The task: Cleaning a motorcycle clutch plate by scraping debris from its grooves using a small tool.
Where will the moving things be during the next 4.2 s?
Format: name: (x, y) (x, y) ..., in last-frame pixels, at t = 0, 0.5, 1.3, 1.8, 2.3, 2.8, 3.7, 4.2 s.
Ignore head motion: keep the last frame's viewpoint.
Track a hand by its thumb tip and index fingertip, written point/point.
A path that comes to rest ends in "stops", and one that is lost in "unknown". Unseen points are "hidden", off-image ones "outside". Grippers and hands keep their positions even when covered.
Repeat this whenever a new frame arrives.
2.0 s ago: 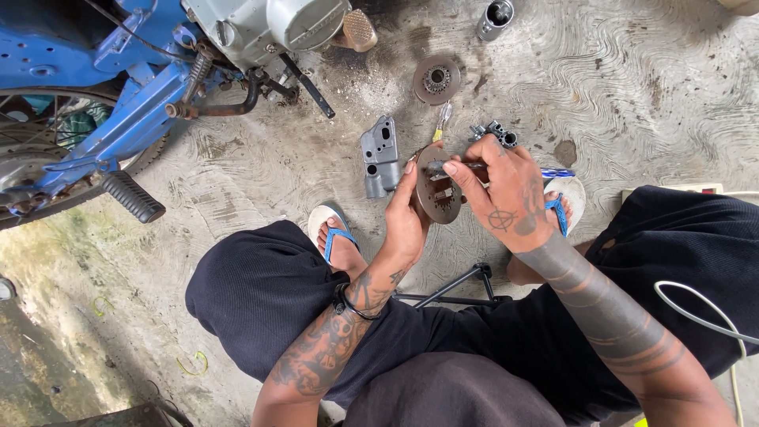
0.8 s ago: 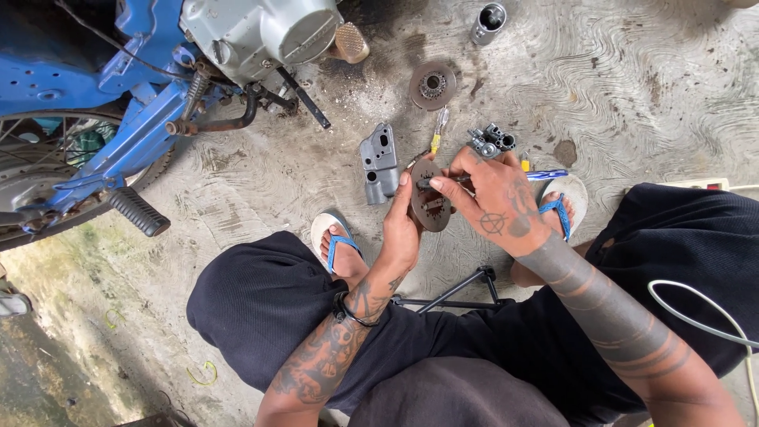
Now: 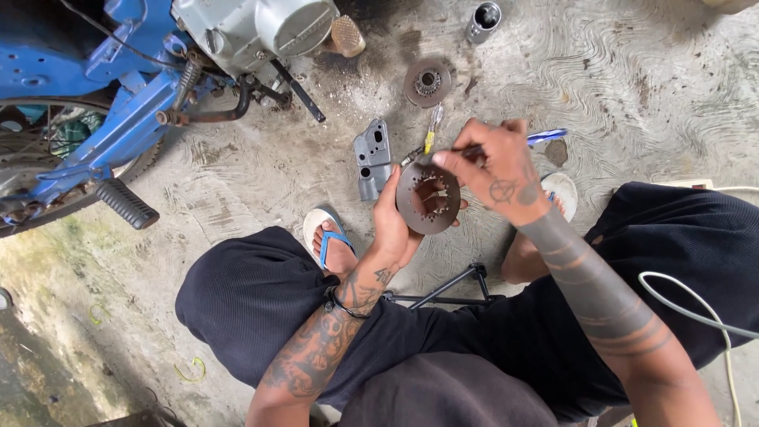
ring-shaped metal clutch plate: (428, 196) (424, 196) (419, 183) (410, 180) (400, 166) (388, 182) (396, 241) (402, 240)
blue-handled toothbrush: (489, 149) (488, 153) (492, 145) (473, 171) (477, 198) (476, 204) (484, 234) (475, 229)
left hand: (391, 162)/(438, 166) (389, 161)/(435, 167) (384, 149)/(422, 159) (376, 157)/(412, 143) (365, 148)/(400, 128) (349, 170)/(386, 142) (365, 220)/(396, 221) (378, 215)/(409, 215)
right hand: (431, 156)/(452, 159) (427, 156)/(452, 157) (431, 141)/(455, 152) (430, 154)/(446, 170) (440, 174)/(458, 187) (433, 193)/(452, 202) (436, 244)/(449, 245) (428, 246)/(443, 249)

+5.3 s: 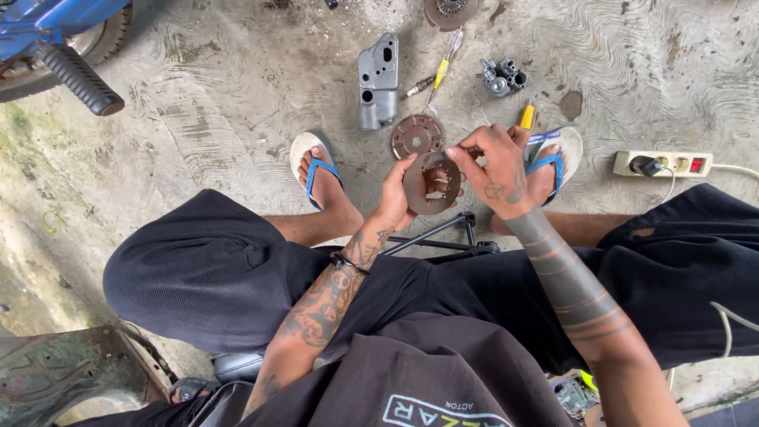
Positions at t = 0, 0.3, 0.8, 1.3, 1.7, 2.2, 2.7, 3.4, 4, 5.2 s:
ring-shaped metal clutch plate: (433, 183) (429, 183) (411, 167) (407, 165) (416, 154) (444, 143) (449, 59) (433, 92) (408, 108) (407, 119)
blue-handled toothbrush: (492, 147) (476, 141) (457, 164) (473, 156) (476, 151) (608, 41) (548, 39) (546, 51) (539, 21) (483, 94)
left hand: (411, 153)/(444, 156) (404, 152)/(439, 154) (380, 139)/(420, 142) (377, 132)/(417, 139) (373, 123)/(430, 134) (409, 101)/(473, 90) (397, 23)/(462, 7) (396, 47)/(440, 45) (370, 63)/(417, 68) (373, 89)/(408, 82)
right hand: (446, 150)/(461, 150) (430, 140)/(443, 142) (410, 176)/(422, 175) (424, 166)/(440, 171) (419, 173)/(438, 175) (480, 62)/(514, 54) (445, 48)/(485, 12) (452, 46)/(481, 39) (428, 28)/(463, 34) (411, 87)/(432, 84)

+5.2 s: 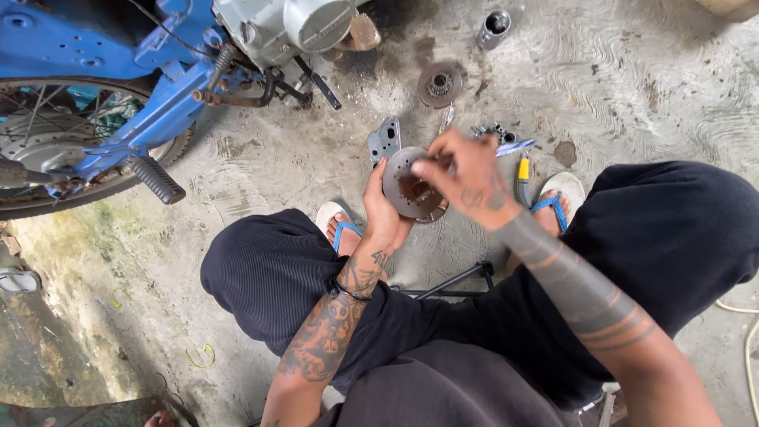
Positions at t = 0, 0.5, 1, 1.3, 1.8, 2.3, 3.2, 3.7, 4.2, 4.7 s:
ring-shaped metal clutch plate: (413, 183) (419, 186) (423, 184) (421, 184) (415, 182) (389, 164) (408, 180) (409, 174) (418, 179) (423, 186)
blue-handled toothbrush: (470, 161) (471, 165) (477, 147) (473, 150) (463, 161) (461, 179) (485, 198) (493, 196) stops
left hand: (381, 162)/(411, 153) (387, 159)/(418, 154) (392, 151)/(425, 154) (393, 151)/(422, 151) (382, 157)/(412, 153) (347, 143)/(392, 124) (381, 153)/(423, 156) (383, 153)/(414, 144) (397, 155)/(405, 150) (398, 158)/(431, 156)
right hand: (409, 162)/(428, 157) (420, 152)/(436, 151) (424, 135)/(437, 143) (413, 146)/(428, 149) (400, 168)/(417, 171) (408, 199)/(427, 194) (459, 180)/(466, 187) (470, 177)/(477, 196) (462, 182)/(478, 196) (463, 185)/(477, 194)

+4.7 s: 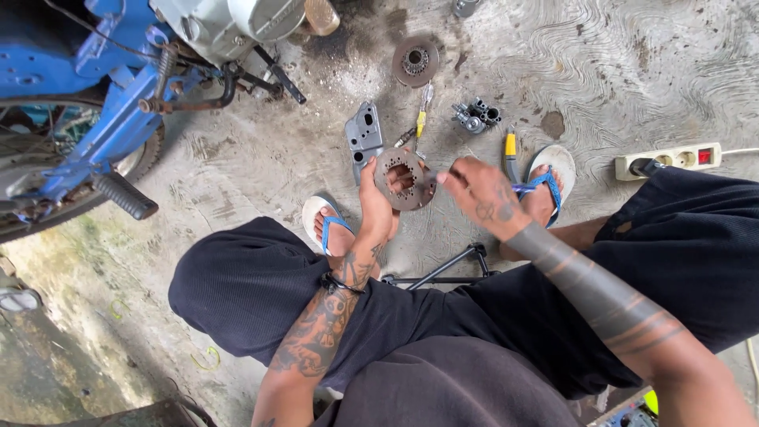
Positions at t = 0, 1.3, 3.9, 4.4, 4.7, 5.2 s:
ring-shaped metal clutch plate: (401, 179) (333, 179) (337, 179) (351, 183) (350, 180) (318, 177)
blue-handled toothbrush: (479, 185) (452, 154) stops
left hand: (372, 152)/(407, 147) (293, 161)/(335, 144) (298, 168)/(340, 144) (309, 172)/(362, 147) (306, 168)/(360, 143) (273, 162)/(325, 139)
right hand: (441, 177)/(457, 184) (434, 126)/(436, 135) unknown

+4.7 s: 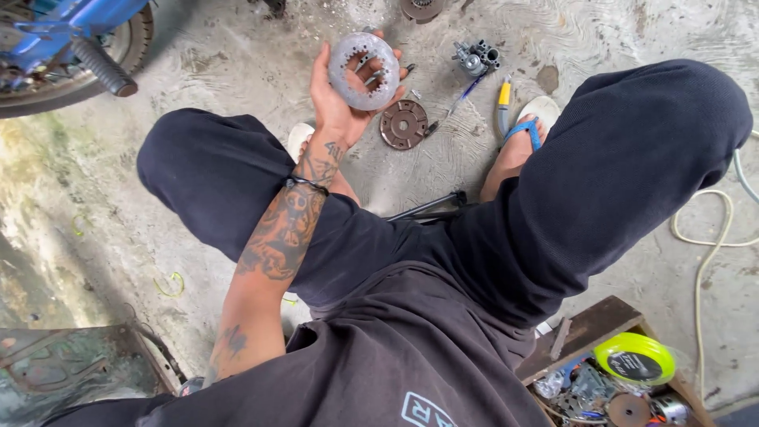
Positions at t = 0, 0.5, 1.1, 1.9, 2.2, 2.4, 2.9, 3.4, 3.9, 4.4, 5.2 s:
ring-shaped metal clutch plate: (364, 71) (333, 64) (322, 61) (324, 59) (301, 60) (310, 60) (329, 45) (343, 36) (341, 37) (335, 37) (336, 42)
blue-handled toothbrush: (457, 103) (457, 103) (457, 104) (346, 35) (346, 55) (338, 35) (370, 41) (379, 37) (389, 69) (367, 57) (373, 57)
left hand: (323, 48)/(378, 34) (291, 37)/(344, 27) (282, 27)/(328, 31) (271, 41)/(315, 18) (236, 46)/(295, 10) (244, 39)/(304, 1) (260, 17)/outside (291, 9)/outside stops

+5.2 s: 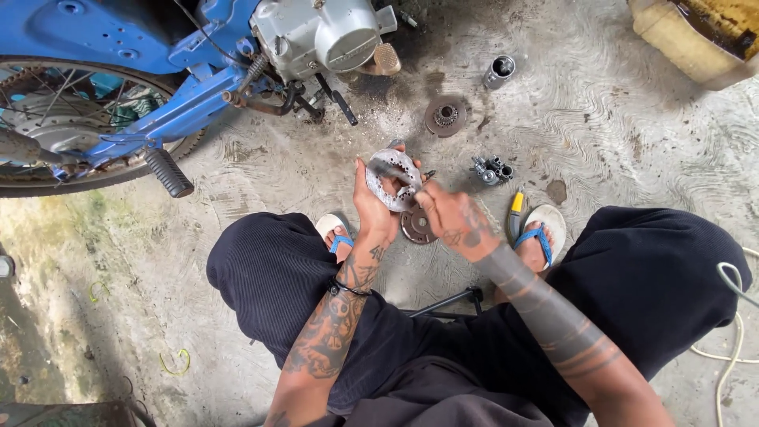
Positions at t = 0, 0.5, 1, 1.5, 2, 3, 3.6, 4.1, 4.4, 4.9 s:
ring-shaped metal clutch plate: (393, 180) (395, 181) (396, 182) (392, 181) (394, 182) (396, 184) (395, 183) (389, 180) (371, 170) (377, 170)
blue-handled toothbrush: (422, 190) (421, 192) (419, 193) (421, 196) (425, 193) (426, 188) (414, 197) (411, 202) (429, 199) (443, 194)
left hand: (355, 157)/(400, 146) (355, 160)/(401, 148) (356, 160)/(402, 148) (354, 160)/(401, 148) (356, 159)/(402, 148) (356, 161)/(399, 150) (357, 161)/(401, 150) (348, 161)/(392, 147) (328, 157)/(369, 137) (332, 152)/(379, 132)
right hand: (419, 190)/(427, 195) (421, 198)/(430, 203) (421, 196)/(426, 198) (418, 199)/(424, 201) (422, 195)/(427, 203) (419, 191)/(426, 199) (418, 197)/(422, 193) (411, 206)/(418, 206) (428, 209)/(436, 211) (438, 205)/(446, 208)

